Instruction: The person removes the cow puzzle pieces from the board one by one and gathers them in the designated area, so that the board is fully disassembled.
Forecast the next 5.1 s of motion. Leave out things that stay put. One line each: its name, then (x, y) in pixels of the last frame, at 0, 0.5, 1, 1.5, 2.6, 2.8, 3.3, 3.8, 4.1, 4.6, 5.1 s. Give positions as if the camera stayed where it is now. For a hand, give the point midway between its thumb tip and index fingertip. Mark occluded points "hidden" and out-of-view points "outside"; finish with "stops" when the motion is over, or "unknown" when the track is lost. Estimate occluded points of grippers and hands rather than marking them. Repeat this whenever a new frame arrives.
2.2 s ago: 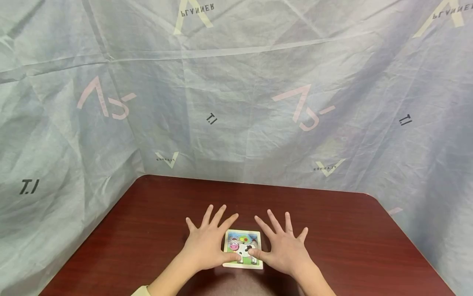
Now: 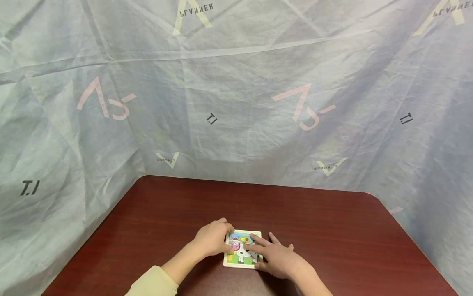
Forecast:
blue corner puzzle piece with cow's horns: (234, 238) (234, 238) (234, 238) (234, 238) (235, 237) (236, 237) (235, 237) (233, 236) (225, 234) (209, 234) (192, 234)
left hand: (237, 243) (236, 243) (236, 243) (236, 244) (236, 238) (236, 235) (235, 232) (234, 231) (225, 230) (209, 229) (192, 230)

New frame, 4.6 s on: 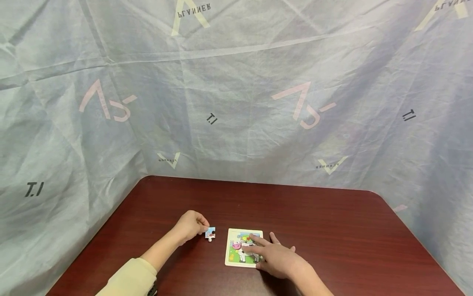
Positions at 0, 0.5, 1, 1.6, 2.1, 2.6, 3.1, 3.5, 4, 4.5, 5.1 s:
blue corner puzzle piece with cow's horns: (210, 234) (194, 233) (187, 234) stops
left hand: (210, 229) (193, 230) (187, 230) (187, 230) (188, 229) (207, 226) (228, 228) (238, 234) (243, 237) stops

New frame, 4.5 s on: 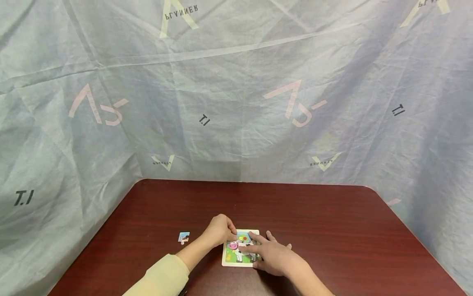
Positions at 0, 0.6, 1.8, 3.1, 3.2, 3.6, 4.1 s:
puzzle piece with sky and yellow-green patch: (242, 237) (242, 236) (241, 236) (233, 231) (231, 230) (219, 229) (209, 231)
left hand: (239, 237) (239, 237) (238, 237) (231, 230) (227, 229) (215, 229) (205, 231)

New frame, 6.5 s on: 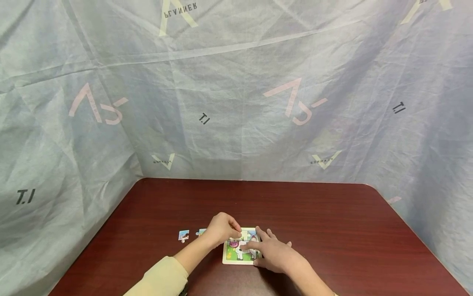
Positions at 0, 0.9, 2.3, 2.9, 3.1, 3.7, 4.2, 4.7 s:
blue corner puzzle piece with cow's tail: (252, 235) (252, 235) (252, 235) (253, 234) (252, 234) (247, 232) (236, 231) (226, 229)
left hand: (243, 235) (248, 236) (251, 234) (254, 232) (253, 232) (247, 229) (236, 227) (226, 225)

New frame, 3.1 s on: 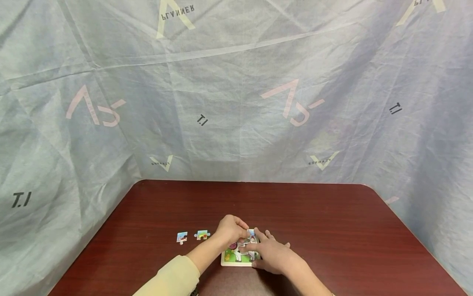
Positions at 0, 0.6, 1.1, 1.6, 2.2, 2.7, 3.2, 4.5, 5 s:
blue corner puzzle piece with cow's tail: (251, 235) (246, 234) (235, 232) (225, 231) (218, 234) (217, 234) (218, 235) hidden hidden
left hand: (252, 233) (245, 231) (235, 228) (225, 226) (217, 230) (217, 230) (218, 230) (232, 245) (232, 246)

